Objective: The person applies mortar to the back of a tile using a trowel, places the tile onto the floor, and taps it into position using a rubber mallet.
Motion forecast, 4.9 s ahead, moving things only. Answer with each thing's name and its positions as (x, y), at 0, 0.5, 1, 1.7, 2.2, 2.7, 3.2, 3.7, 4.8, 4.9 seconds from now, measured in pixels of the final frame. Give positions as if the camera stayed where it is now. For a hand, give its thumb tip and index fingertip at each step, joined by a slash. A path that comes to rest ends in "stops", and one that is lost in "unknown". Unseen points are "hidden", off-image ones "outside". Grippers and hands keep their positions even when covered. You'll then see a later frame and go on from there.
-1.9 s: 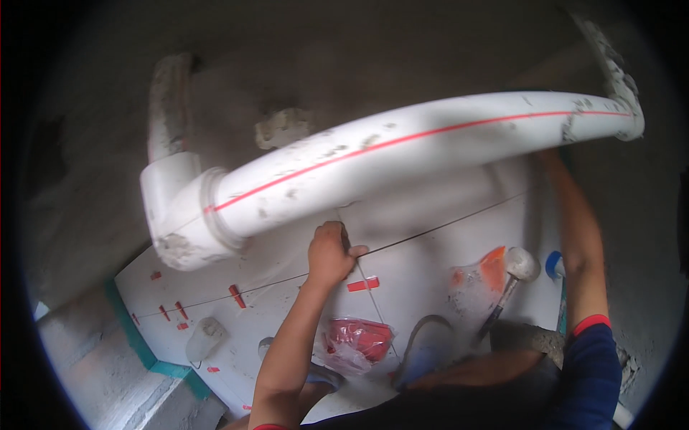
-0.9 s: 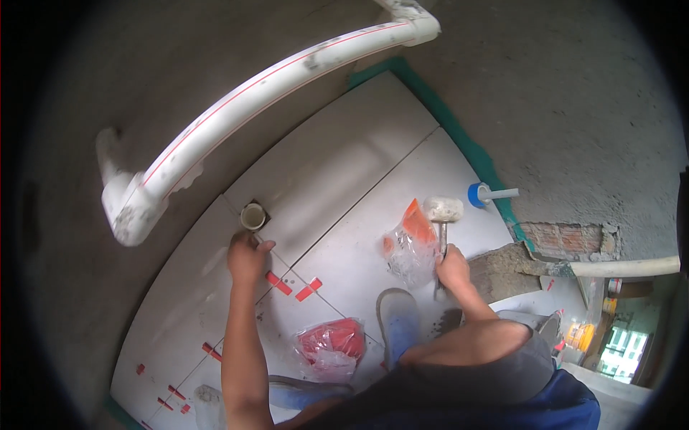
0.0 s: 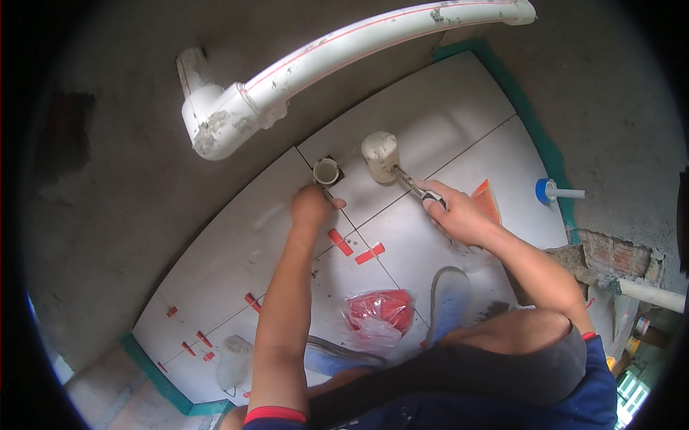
white rubber mallet: (396, 172) (397, 160) (423, 148) (461, 123) (460, 106) (429, 116) (398, 125) (390, 135) (468, 110) (467, 109)
left hand: (343, 205)/(320, 198) (342, 206)/(321, 200) (335, 207)/(317, 197) (382, 208)/(368, 177) (384, 209)/(368, 178) (388, 206)/(366, 177) unknown
right hand: (430, 203)/(420, 185) (425, 195)/(419, 175) (447, 187)/(441, 170) (469, 161)/(468, 145) (469, 140)/(468, 126) (446, 150)/(445, 137) (426, 161)/(423, 146) (420, 173)/(415, 156) (474, 146)/(474, 129) (474, 145)/(473, 128)

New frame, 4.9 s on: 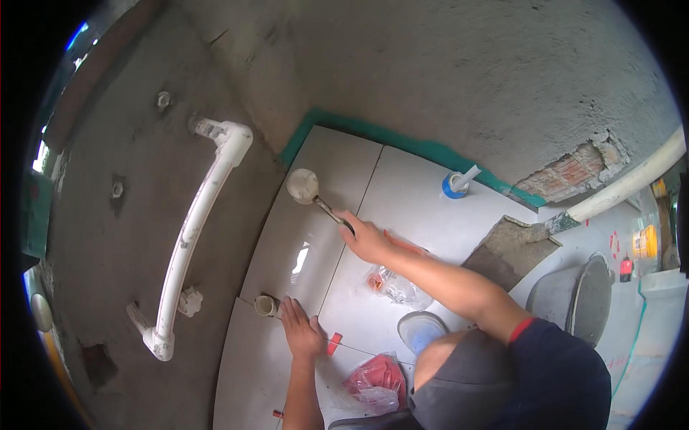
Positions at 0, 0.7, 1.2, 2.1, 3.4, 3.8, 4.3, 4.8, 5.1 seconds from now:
white rubber mallet: (317, 199) (313, 165) (312, 162) (313, 184) (283, 261) (281, 265) (287, 256) (319, 214) (311, 215)
left hand: (315, 319)/(294, 301) (316, 319)/(295, 303) (315, 320)/(295, 303) (316, 318)/(296, 302) (310, 331)/(296, 321) (312, 323)/(292, 314) (303, 328)/(290, 318) (291, 333)/(285, 328) (303, 335)/(297, 324)
right hand: (341, 222)/(336, 206) (337, 195)/(331, 182) (333, 191)/(328, 178) (339, 201)/(333, 191) (316, 271)/(305, 260) (314, 279)/(301, 267) (322, 268)/(312, 256) (350, 236)/(342, 221) (339, 234)/(333, 220)

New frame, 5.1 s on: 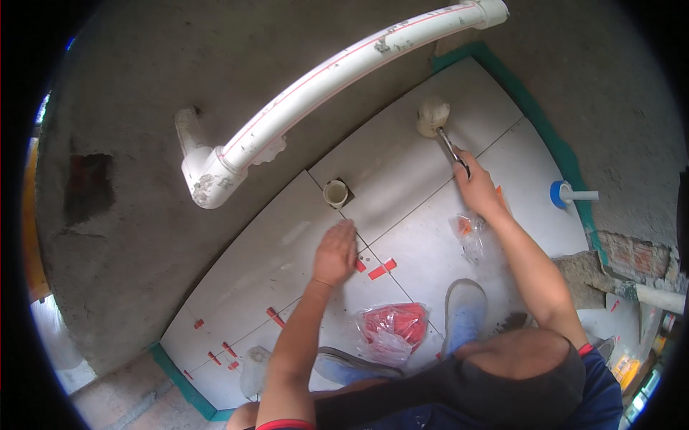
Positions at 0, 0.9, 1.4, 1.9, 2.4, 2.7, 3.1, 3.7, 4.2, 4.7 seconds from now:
white rubber mallet: (440, 131) (442, 144) (438, 145) (412, 148) (463, 119) (490, 106) (469, 106) (414, 129) (405, 147) (448, 131)
left hand: (357, 245)/(357, 231) (354, 243)/(352, 226) (356, 243)/(351, 225) (410, 278)/(384, 246) (429, 242)/(416, 207) stops
right hand: (459, 166)/(458, 149) (460, 170)/(454, 158) (454, 174)/(449, 162) (438, 180)/(434, 163) (473, 162)/(474, 143) (494, 145)/(496, 131) (480, 146)/(479, 133) (436, 166)/(434, 149) (429, 172)/(423, 156) (463, 174)/(460, 157)

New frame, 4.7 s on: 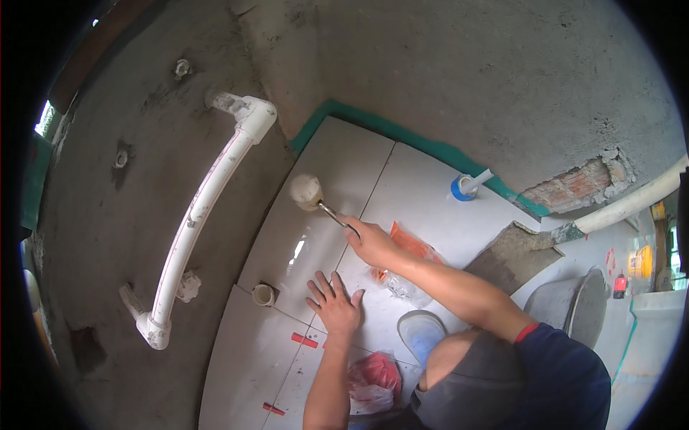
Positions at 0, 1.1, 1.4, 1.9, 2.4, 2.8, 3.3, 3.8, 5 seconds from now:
white rubber mallet: (321, 204) (360, 193) (319, 245) (314, 248) (348, 192) (402, 304) (477, 385) (446, 403) (486, 415)
plastic bag of red wedges: (374, 382) (374, 382) (374, 382) (374, 382) (374, 382) (374, 382) (374, 382) (402, 395) (460, 424)
clear and orange bag of clips: (405, 269) (405, 269) (405, 269) (405, 269) (405, 269) (405, 269) (405, 269) (405, 269) (422, 250)
left hand: (361, 293)/(332, 275) (373, 307)/(341, 292) (366, 322)/(326, 315) (303, 328)/(300, 327) outside outside outside outside/(414, 418) (408, 266)/(403, 266)
right hand: (350, 233)/(343, 219) (381, 218)/(374, 204) (360, 268)/(347, 250) (347, 271)/(345, 258) (362, 208)/(358, 220) (417, 322)/(423, 330) (483, 399)/(487, 405) (439, 420)/(426, 422) outside

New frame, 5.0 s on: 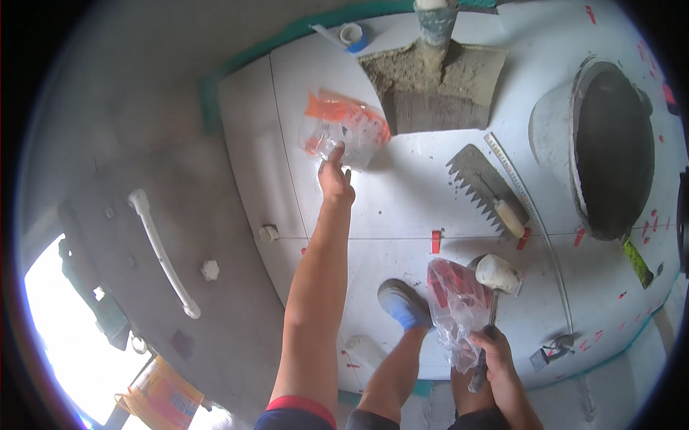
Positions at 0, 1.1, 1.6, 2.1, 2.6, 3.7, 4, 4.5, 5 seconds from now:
white rubber mallet: (494, 297) (497, 292) (467, 311) (440, 320) (362, 319) (322, 388) (313, 389) (331, 393) (391, 364)
plastic bag of red wedges: (460, 309) (462, 306) (446, 291) (455, 320) (392, 316) (348, 392) (341, 391) (364, 386) (431, 345)
clear and orange bag of clips: (344, 129) (299, 105) (426, 324) (443, 354) (394, 360) (334, 423) (336, 412) (360, 422) (408, 404)
notched trowel with wooden handle: (488, 191) (488, 191) (488, 191) (488, 191) (488, 191) (575, 294) (561, 273) (568, 279) (560, 380)
extended tape measure: (536, 217) (536, 217) (536, 217) (536, 217) (536, 217) (536, 217) (536, 217) (547, 263) (554, 368)
small marker pen: hidden (521, 288) (521, 288) (521, 288) (522, 267) hidden hidden hidden hidden
left hand: (340, 152)/(337, 154) (274, 68)/(262, 70) (432, 316)/(426, 312) (435, 340)/(434, 339) (371, 342)/(372, 333) (327, 406)/(321, 401) (326, 402)/(320, 394) (338, 410)/(337, 411) (395, 394)/(389, 393)
right hand: (474, 335)/(476, 334) (474, 332)/(474, 331) (430, 339)/(429, 332) (418, 378)/(429, 366) (513, 272)/(522, 264) (554, 308)/(560, 303) (551, 292)/(562, 281) (568, 301)/(572, 295) (552, 409)/(555, 399)

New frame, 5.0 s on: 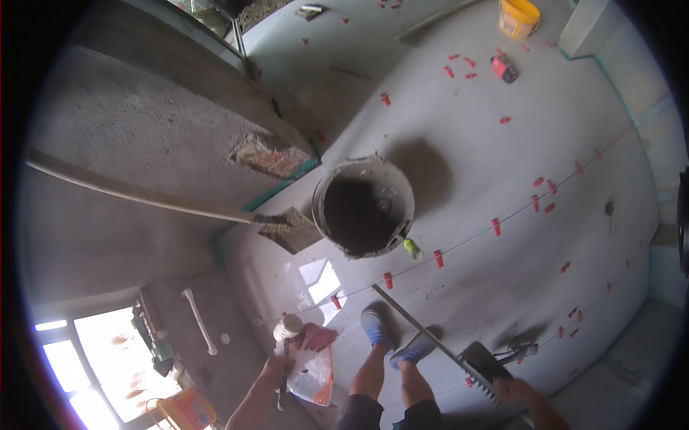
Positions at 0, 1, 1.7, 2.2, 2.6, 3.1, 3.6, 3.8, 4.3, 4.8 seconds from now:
white rubber mallet: (286, 343) (319, 361) (327, 19) outside hidden hidden hidden hidden hidden hidden
plastic bag of red wedges: (315, 342) (361, 382) (367, 25) outside hidden hidden hidden hidden hidden hidden
notched trowel with wooden handle: (484, 369) (622, 322) (626, 50) outside outside outside hidden hidden hidden hidden
extended tape measure: (452, 357) (600, 284) (591, 35) outside outside outside outside outside outside outside
left hand: (294, 363)/(294, 365) (390, 350)/(385, 359) (363, 4)/(364, 16) outside outside outside outside unknown
right hand: (497, 399)/(498, 389) (616, 350)/(614, 346) unknown

